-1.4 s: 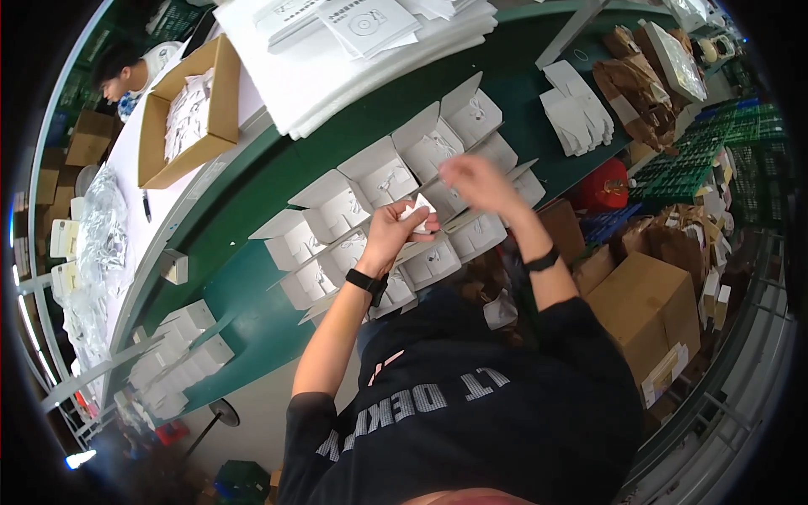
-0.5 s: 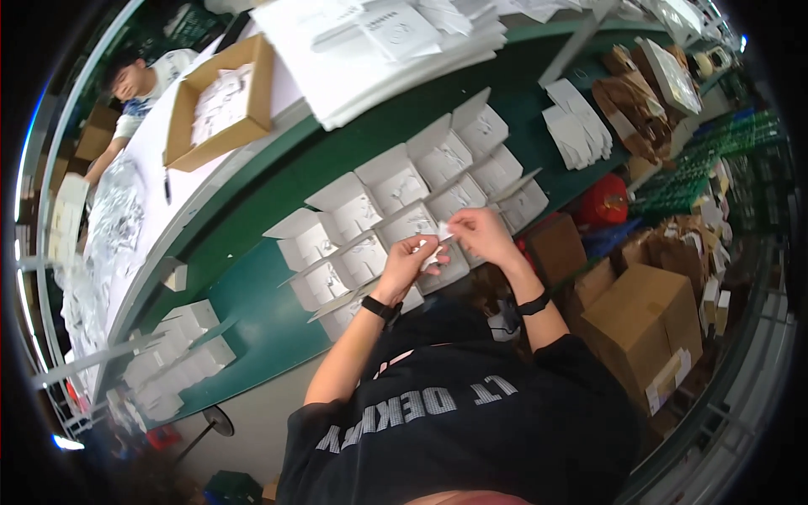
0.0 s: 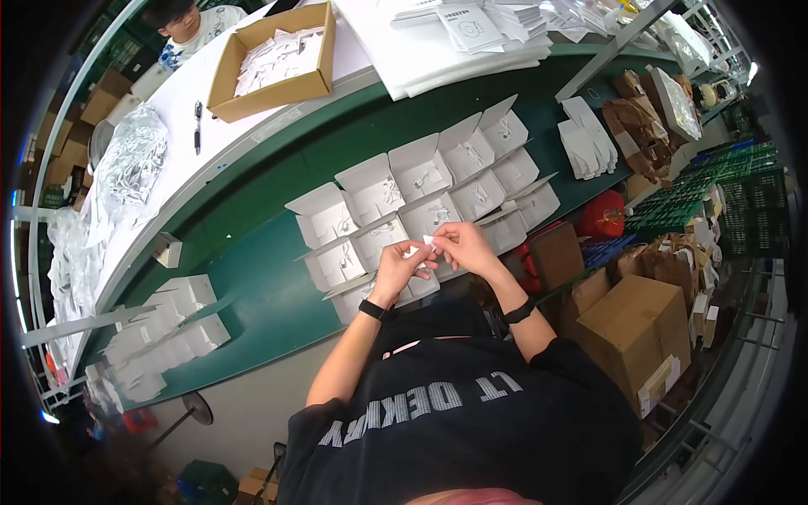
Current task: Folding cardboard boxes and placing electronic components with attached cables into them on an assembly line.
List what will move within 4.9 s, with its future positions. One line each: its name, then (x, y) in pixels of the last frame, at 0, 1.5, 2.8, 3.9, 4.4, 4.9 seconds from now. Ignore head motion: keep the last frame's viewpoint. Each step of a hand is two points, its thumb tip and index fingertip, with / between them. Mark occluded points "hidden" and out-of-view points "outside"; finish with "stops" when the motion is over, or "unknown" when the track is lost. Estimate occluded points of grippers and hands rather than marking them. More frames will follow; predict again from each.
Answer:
bunch of small white packets: (414, 256) (337, 326) (443, 298) (480, 260) (201, 88) hidden
stack of white instruction leaflets: (470, 27) (470, 27) (470, 27) (470, 27) (470, 27) (456, 9)
left hand: (428, 251)/(432, 248) (335, 314)/(344, 313) (442, 284)/(449, 286) (473, 241)/(482, 241) (219, 88)/(206, 73) (408, 196)/(394, 130)
right hand: (435, 239)/(432, 241) (357, 295)/(359, 289) (461, 272)/(462, 265) (541, 221)/(549, 205) (564, 141)/(558, 124) (443, 28)/(472, 18)

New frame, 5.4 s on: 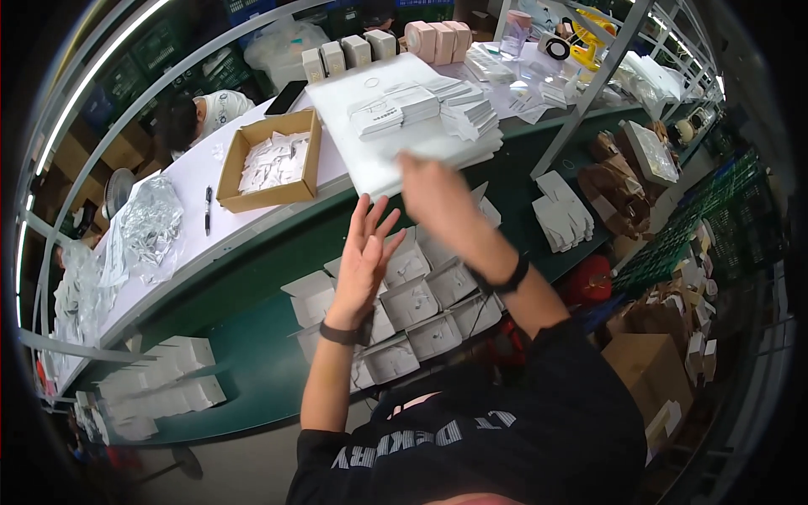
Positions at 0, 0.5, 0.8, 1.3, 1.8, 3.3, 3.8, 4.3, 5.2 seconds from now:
stack of white instruction leaflets: (410, 173) (395, 261) (390, 266) (418, 248) (462, 305) (387, 320) (374, 342) (341, 350) (294, 367)
small batch of white leaflets: hidden hidden (432, 70) (437, 164) (471, 273) hidden hidden hidden hidden
white instruction leaflet: hidden hidden hidden hidden hidden (412, 265) (397, 271) stops
white instruction leaflet: hidden hidden hidden hidden hidden hidden (383, 314) (358, 285) (358, 285)
left hand: (385, 231)/(388, 200) (382, 245)/(381, 213) (373, 252)/(371, 224) (387, 237)/(404, 204) (448, 290)/(464, 279) (384, 315)/(392, 300) (360, 333)/(375, 319) (336, 351)/(345, 337) (294, 368)/(300, 353)
right hand: (409, 182)/(412, 172) (435, 71)/(448, 64) (428, 65)/(442, 65) (448, 153)/(439, 139) (481, 276)/(482, 273) (411, 267)/(411, 267) (378, 325)/(378, 308) (346, 342)/(351, 314) (308, 310)/(319, 304)

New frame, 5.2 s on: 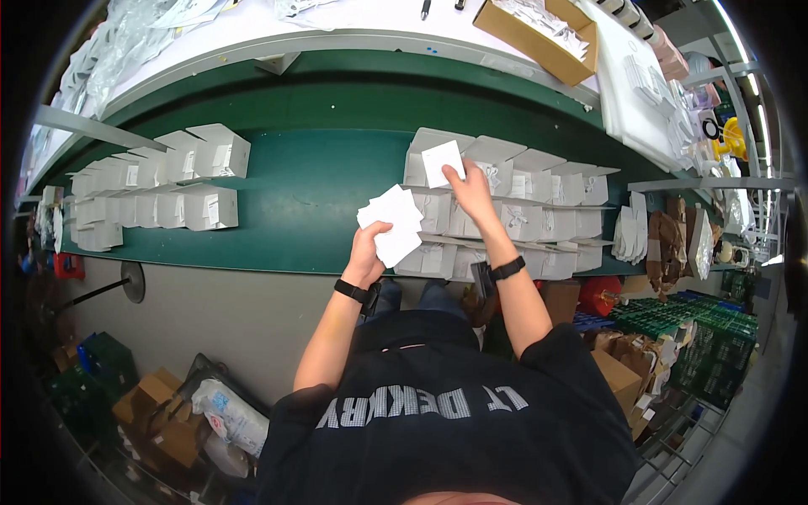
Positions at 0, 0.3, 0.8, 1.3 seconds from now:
stack of white instruction leaflets: (390, 225) (390, 244) (400, 268) (451, 268)
white instruction leaflet: (443, 164) (424, 162) stops
white instruction leaflet: hidden (402, 224) (411, 205) (411, 205)
white instruction leaflet: hidden hidden (403, 246) (483, 215)
left hand: (388, 226)/(397, 211) (385, 242)/(396, 227) (397, 257)/(405, 247) (445, 258)/(453, 252)
right hand: (443, 171)/(450, 170) (405, 230)/(413, 225) (425, 245)/(432, 237) (477, 242)/(486, 232)

